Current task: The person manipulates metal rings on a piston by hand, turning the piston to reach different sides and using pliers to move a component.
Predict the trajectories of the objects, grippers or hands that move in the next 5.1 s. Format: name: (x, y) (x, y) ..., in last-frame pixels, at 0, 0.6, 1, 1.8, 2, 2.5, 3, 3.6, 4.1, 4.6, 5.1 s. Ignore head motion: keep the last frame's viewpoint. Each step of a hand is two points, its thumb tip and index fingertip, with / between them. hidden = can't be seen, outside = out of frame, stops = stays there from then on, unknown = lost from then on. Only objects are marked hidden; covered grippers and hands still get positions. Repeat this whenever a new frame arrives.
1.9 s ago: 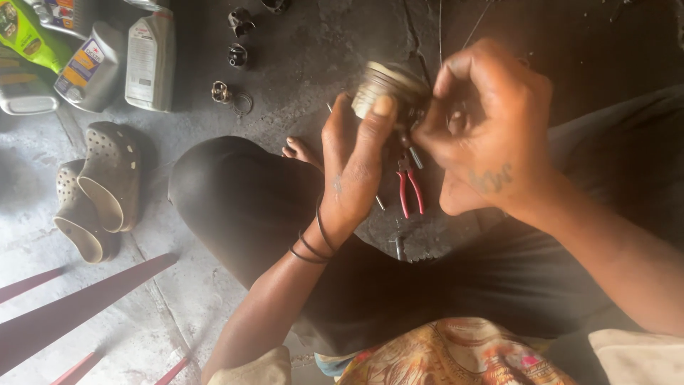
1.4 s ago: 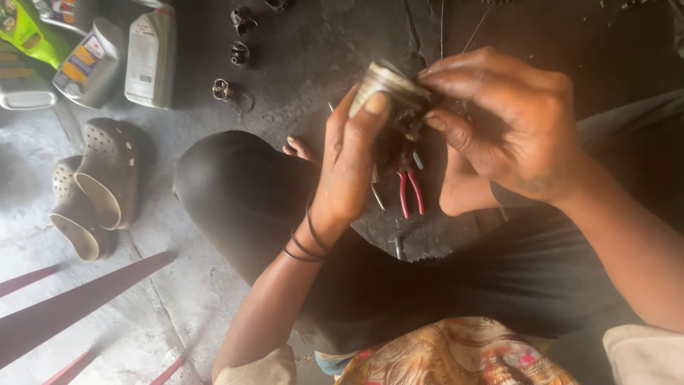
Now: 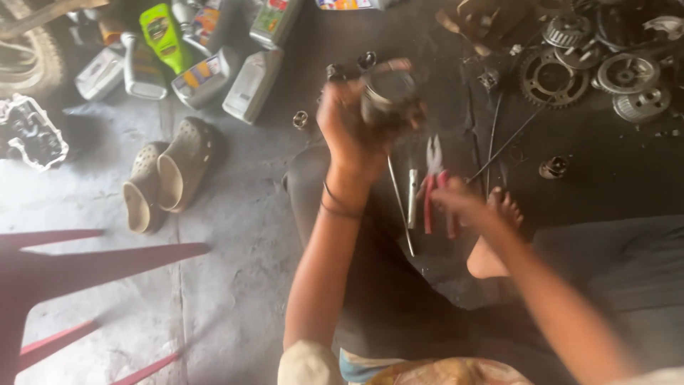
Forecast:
metal piston: (389, 94) (405, 124) (403, 125) (409, 117) (394, 118) (397, 106) (420, 123) (425, 127) (411, 123) (432, 131) (403, 119)
red-handled pliers: (436, 182) (447, 214) (445, 209) (438, 216) (433, 216) (433, 217) (437, 224) (443, 233) (438, 239) (440, 239) (430, 263)
left hand: (349, 84)/(405, 74) (374, 73)/(421, 97) (371, 79)/(413, 95) (385, 104)/(387, 86) (352, 95)/(380, 93) (366, 86)/(389, 92) (389, 98)/(410, 106) (393, 112)/(410, 106) (379, 109)/(394, 104) (402, 122)/(410, 112) (368, 112)/(382, 106)
right hand: (439, 201)/(432, 192) (453, 246)/(444, 235) (443, 243)/(438, 222) (427, 239)/(419, 233) (423, 243)/(417, 244) (436, 241)/(419, 226) (438, 252)/(410, 234) (441, 268)/(428, 255) (434, 273)/(417, 258) (440, 280)/(421, 262) (427, 292)/(422, 279)

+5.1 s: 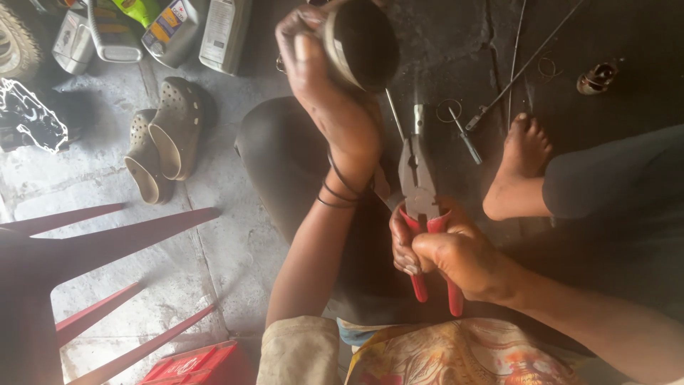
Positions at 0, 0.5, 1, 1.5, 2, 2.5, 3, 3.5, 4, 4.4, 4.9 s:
metal piston: (358, 45) (399, 74) (395, 83) (398, 66) (407, 69) (406, 82) (401, 75) (424, 72) (453, 96) (432, 106) (452, 107)
red-handled pliers: (423, 214) (428, 205) (438, 221) (438, 212) (442, 207) (447, 207) (440, 195) (435, 176) (441, 181) stops
left hand: (309, 44)/(328, 31) (357, 72)/(365, 50) (350, 77)/(356, 53) (341, 53)/(364, 51) (370, 65)/(376, 51) (348, 63)/(373, 61) (334, 38)/(378, 51) (379, 37)/(408, 58) (455, 66)/(422, 63) (461, 93)/(432, 76) (435, 79)/(424, 72)
right hand: (417, 253)/(409, 240) (434, 254)/(389, 230) (443, 283)/(430, 266) (433, 246)/(412, 238) (438, 244)/(413, 233) (440, 248)/(429, 235) (435, 217)/(407, 190) (436, 171)/(441, 161) (466, 106)/(480, 130) (458, 111)/(466, 128) (452, 106)/(465, 137)

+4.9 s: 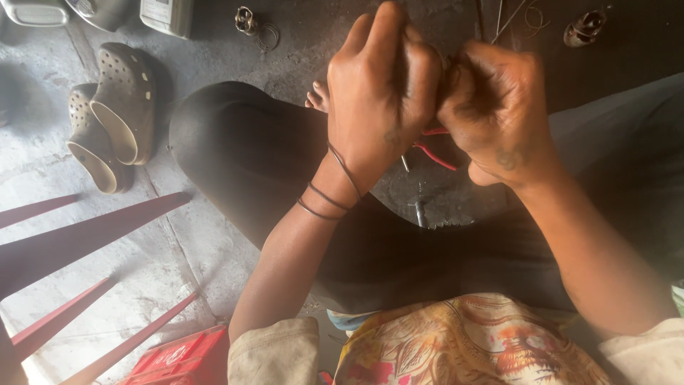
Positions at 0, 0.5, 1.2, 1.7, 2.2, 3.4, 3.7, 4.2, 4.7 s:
metal piston: (442, 73) (435, 68) hidden hidden hidden (407, 82) (427, 149) (384, 35) (425, 22)
left hand: (422, 37)/(408, 27) (414, 27)/(405, 41) (412, 48)/(413, 64) (448, 60)/(448, 63) (458, 40)/(450, 50) (390, 24)/(398, 33) (453, 96)/(453, 123) outside/(387, 5) outside
right hand: (442, 71)/(457, 108) (439, 73)/(453, 104) (416, 91)/(418, 95) (458, 83)/(452, 75) (468, 80)/(470, 91) (452, 65)/(441, 58) outside (438, 51)/(438, 50) unknown

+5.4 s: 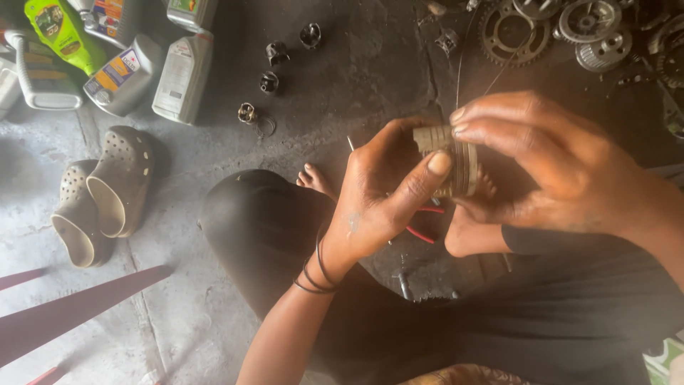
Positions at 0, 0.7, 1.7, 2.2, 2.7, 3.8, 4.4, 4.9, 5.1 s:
metal piston: (447, 160) (446, 170) (455, 170) (461, 173) (465, 170) (442, 143) (447, 146) (432, 133) (431, 133)
left hand: (444, 161)/(442, 129) (445, 186)/(445, 139) (468, 214)/(442, 144) (483, 219)/(432, 144) (491, 214)/(436, 145) (461, 171)/(426, 121) (464, 164)/(426, 118) (441, 147)/(418, 116) (447, 149)/(415, 116)
right hand: (459, 200)/(466, 130) (461, 220)/(470, 138) (455, 242)/(488, 218) (459, 248)/(504, 223) (461, 251)/(529, 230) (464, 195)/(500, 181) (472, 206)/(501, 183) (464, 189)/(491, 140) (465, 181)/(486, 151)

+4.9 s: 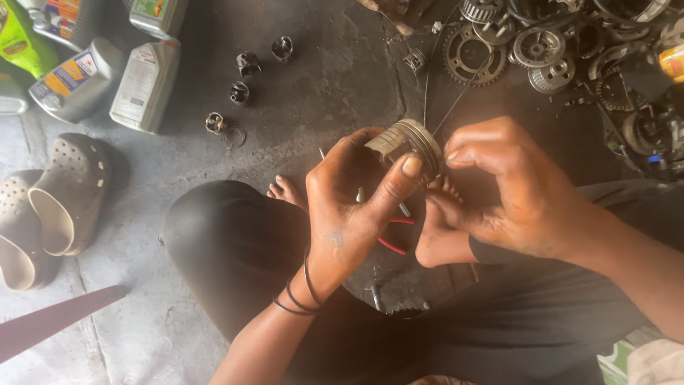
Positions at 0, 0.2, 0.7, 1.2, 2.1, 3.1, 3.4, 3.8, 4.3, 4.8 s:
metal piston: (406, 151) (405, 151) (407, 154) (404, 155) (402, 153) (398, 160) (390, 193) (366, 231) (364, 163) (384, 161)
thin metal piston ring: hidden hidden (421, 145) (419, 147) (410, 141) (403, 149) (406, 165) (397, 129) (378, 120) (357, 109)
left hand: (415, 164)/(393, 134) (420, 166)/(390, 134) (418, 165)/(394, 137) (407, 166)/(398, 137) (367, 141)/(377, 120) (353, 145)/(399, 133) (357, 154)/(415, 151) (360, 205)/(368, 213) (354, 144)/(359, 136) (375, 154)/(373, 129)
right hand: (438, 204)/(461, 158) (438, 197)/(457, 168) (440, 204)/(450, 156) (448, 185)/(461, 134) (428, 175)/(451, 142) (430, 188)/(457, 183) (442, 195)/(441, 189) (425, 130)/(423, 127) (399, 112)/(396, 101) (419, 213)/(420, 150)

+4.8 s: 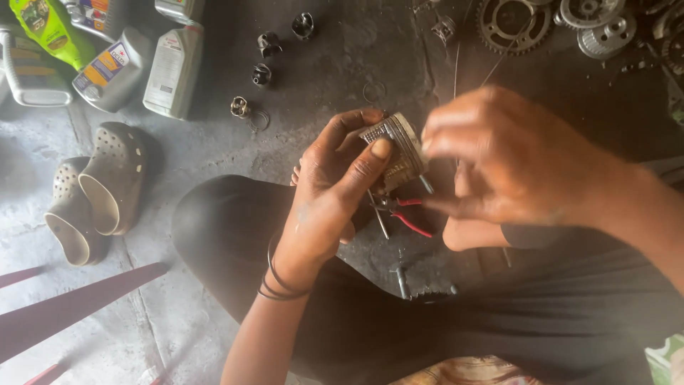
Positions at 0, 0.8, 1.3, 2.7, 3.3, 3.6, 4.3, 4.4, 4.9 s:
metal piston: (395, 151) (410, 153) (417, 160) (393, 134) (383, 195) (380, 221) (386, 233) (388, 239) (428, 219)
thin metal piston ring: hidden (422, 146) (433, 157) (402, 128) (381, 163) (388, 171) (412, 205) (417, 206) (428, 137)
left hand: (384, 144)/(385, 117) (414, 171)/(401, 124) (424, 196)/(406, 133) (367, 141)/(380, 105) (362, 160)/(387, 174) (367, 179)/(407, 190) (388, 213)/(415, 210) (390, 223)/(408, 224) (426, 212)/(420, 218)
right hand: (435, 204)/(431, 140) (444, 190)/(474, 178) (451, 208)/(480, 189) (440, 146)/(461, 123) (424, 141)/(424, 138) (438, 157)/(437, 158) (432, 199)/(435, 183) (439, 198)/(426, 189) (433, 130)/(428, 119)

